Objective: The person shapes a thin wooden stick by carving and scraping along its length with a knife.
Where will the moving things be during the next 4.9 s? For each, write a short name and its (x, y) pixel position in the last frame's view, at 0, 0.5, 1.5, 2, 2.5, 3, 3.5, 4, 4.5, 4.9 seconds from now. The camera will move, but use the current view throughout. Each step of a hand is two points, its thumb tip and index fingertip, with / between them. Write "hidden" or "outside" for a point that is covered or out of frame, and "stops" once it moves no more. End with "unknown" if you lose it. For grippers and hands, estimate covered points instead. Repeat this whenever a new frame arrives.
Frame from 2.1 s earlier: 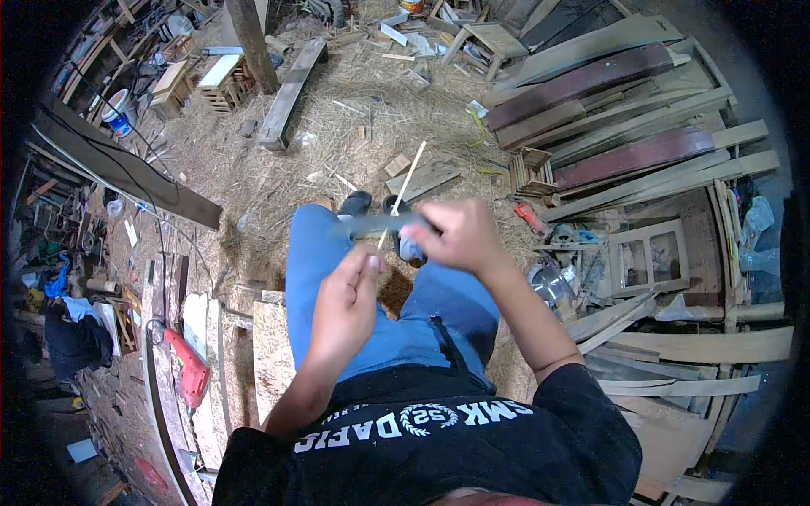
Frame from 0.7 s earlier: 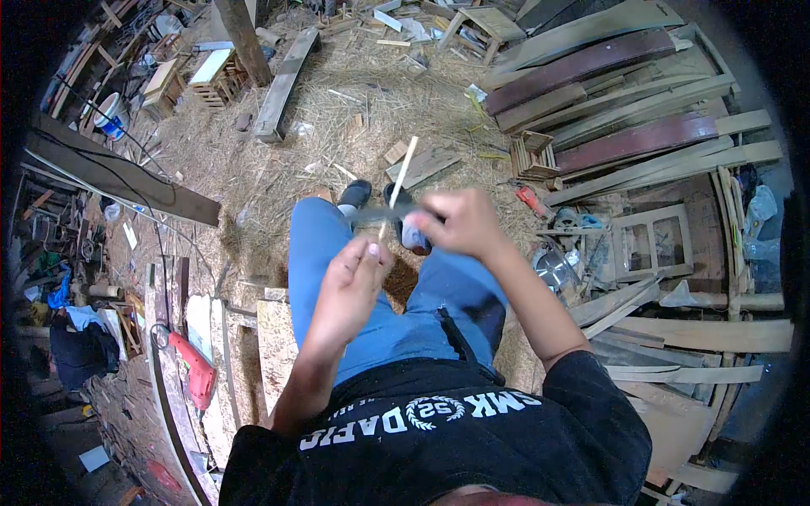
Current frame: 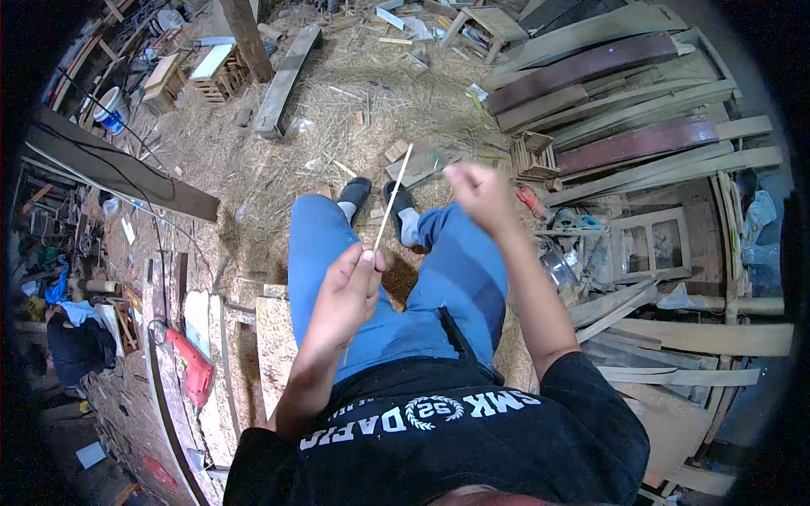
thin wooden stick: (387, 213) (382, 206) (403, 220) (402, 220) (411, 225) (411, 212) (406, 214) (405, 215) (406, 209) (414, 200)
black-handled knife: (448, 164) (406, 193) (419, 197) (418, 215) (449, 166) (413, 226) (405, 231) (401, 241) (533, 125) (409, 223)
left hand: (372, 251)/(382, 266) (374, 236)/(385, 250) (389, 256)/(397, 272) (388, 250)/(399, 261) (393, 266)/(401, 277) (395, 247)/(404, 262) (391, 248)/(405, 265) (389, 258)/(393, 260) (385, 260)/(394, 272) (390, 248)/(399, 255)
right hand: (442, 173)/(452, 182) (412, 204)/(440, 205) (427, 198)/(452, 203) (421, 226)/(441, 229) (456, 180)/(469, 190) (421, 240)/(458, 239) (415, 247)/(456, 245) (408, 255)/(448, 248) (533, 139)/(531, 150) (420, 240)/(448, 230)

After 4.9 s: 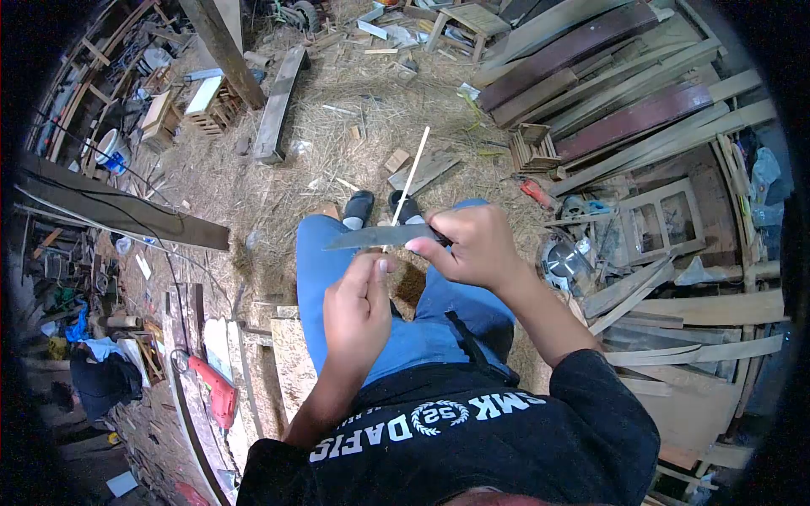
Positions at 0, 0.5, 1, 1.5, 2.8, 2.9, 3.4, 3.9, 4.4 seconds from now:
thin wooden stick: (397, 213) (394, 220) (392, 221) (401, 218) (406, 241) (409, 237) (410, 239) (407, 236) (401, 226)
black-handled knife: (395, 235) (440, 188) (408, 203) (379, 265) (464, 169) (463, 171) (459, 174) (459, 177) (396, 253)
left hand: (379, 262)/(390, 268) (381, 264)/(389, 270) (377, 271)/(381, 274) (371, 276)/(374, 272) (388, 278)/(391, 270) (390, 271)/(397, 266) (396, 264)/(404, 278) (394, 263)/(401, 276) (388, 264)/(401, 277)
right hand: (406, 251)/(436, 237) (439, 200)/(450, 200) (417, 215)/(441, 218) (388, 278)/(414, 259) (427, 201)/(432, 201) (424, 205)/(431, 204) (421, 212)/(427, 215) (422, 216)/(430, 220) (404, 262)/(424, 260)

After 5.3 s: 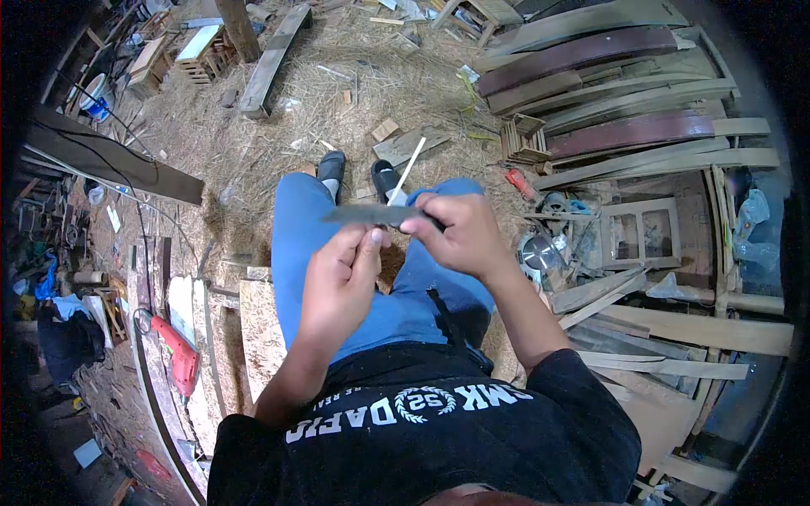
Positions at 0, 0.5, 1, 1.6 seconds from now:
black-handled knife: (392, 216) (446, 166) (392, 204) (376, 228)
right hand: (402, 224)/(417, 215) (447, 171)/(453, 177) (404, 219)/(427, 210) (387, 244)/(413, 223)

